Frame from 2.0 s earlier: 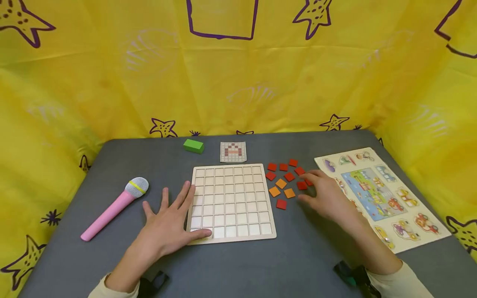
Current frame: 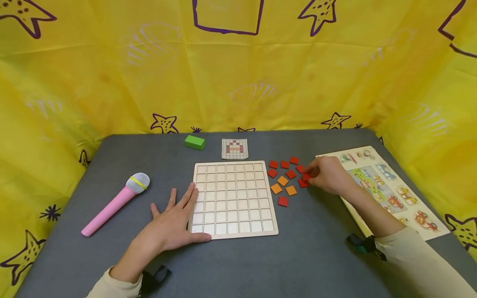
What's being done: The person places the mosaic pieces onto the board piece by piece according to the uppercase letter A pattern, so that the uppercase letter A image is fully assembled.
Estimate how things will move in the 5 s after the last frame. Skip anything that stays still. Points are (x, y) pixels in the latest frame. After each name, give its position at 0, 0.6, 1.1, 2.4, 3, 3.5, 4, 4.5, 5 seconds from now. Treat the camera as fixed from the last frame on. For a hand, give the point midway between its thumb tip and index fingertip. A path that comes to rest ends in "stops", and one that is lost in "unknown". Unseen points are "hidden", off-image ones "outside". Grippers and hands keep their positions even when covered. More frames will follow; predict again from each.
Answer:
red square mosaic tile: (306, 176) (272, 170) (250, 168) (229, 168) stops
right hand: (305, 178) (270, 170) (248, 169) (227, 170) (227, 171) (230, 166) (252, 152) (287, 153) (294, 160)

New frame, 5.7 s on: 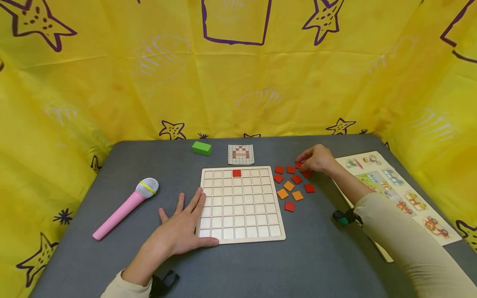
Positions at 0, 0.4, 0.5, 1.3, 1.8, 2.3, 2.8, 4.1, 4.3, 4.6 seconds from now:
red square mosaic tile: (299, 165) (298, 164) (298, 163) (286, 165) (272, 171) (258, 177) (249, 179) stops
right hand: (297, 167) (297, 165) (297, 164) (284, 166) (269, 172) (255, 180) (246, 182) (244, 183) (245, 180) (254, 174)

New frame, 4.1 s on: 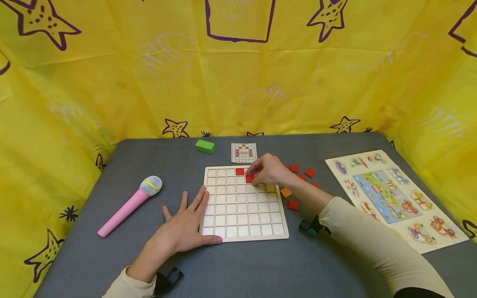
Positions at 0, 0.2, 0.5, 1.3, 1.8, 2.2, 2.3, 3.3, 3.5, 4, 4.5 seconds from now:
red square mosaic tile: (283, 168) (283, 168) (283, 168) (283, 168) (282, 167) (282, 167) (281, 167) (272, 166) (267, 167) (255, 171) (243, 175)
right hand: (247, 182) (249, 179) (257, 173) (282, 166) (281, 169) (281, 168) (281, 168) (270, 168) (266, 169) (254, 173) (243, 177)

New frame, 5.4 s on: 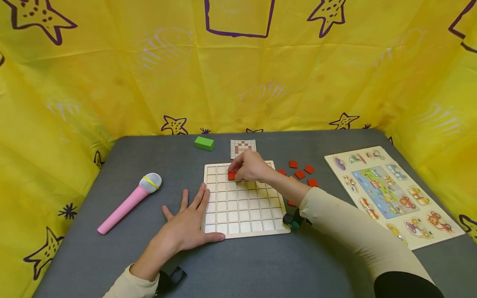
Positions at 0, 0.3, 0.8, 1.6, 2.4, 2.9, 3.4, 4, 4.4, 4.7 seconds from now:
right hand: (230, 178) (229, 178) (229, 178) (229, 179) (231, 178) (244, 174) (263, 168) (282, 162) (291, 163) (292, 165)

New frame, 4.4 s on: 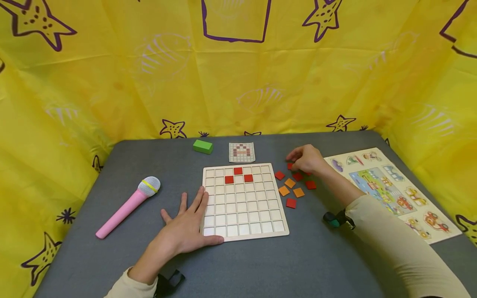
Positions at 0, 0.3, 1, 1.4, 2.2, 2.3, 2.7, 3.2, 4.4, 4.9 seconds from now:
red square mosaic tile: (291, 166) (290, 166) (290, 165) (287, 165) (279, 168) (276, 169) (270, 171) (266, 173) (260, 182) (259, 184)
right hand: (288, 165) (290, 167) (288, 166) (286, 166) (276, 170) (273, 171) (267, 173) (262, 175) (258, 184) (258, 186)

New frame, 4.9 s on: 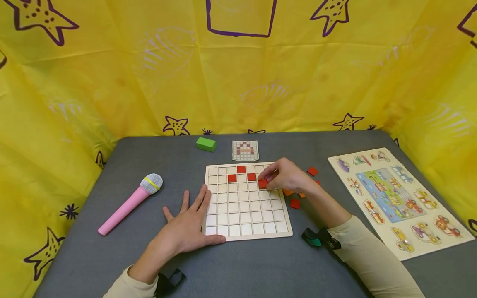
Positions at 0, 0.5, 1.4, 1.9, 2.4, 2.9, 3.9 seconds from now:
right hand: (262, 186) (262, 186) (261, 187) (261, 186) (270, 179) (292, 172) (301, 177)

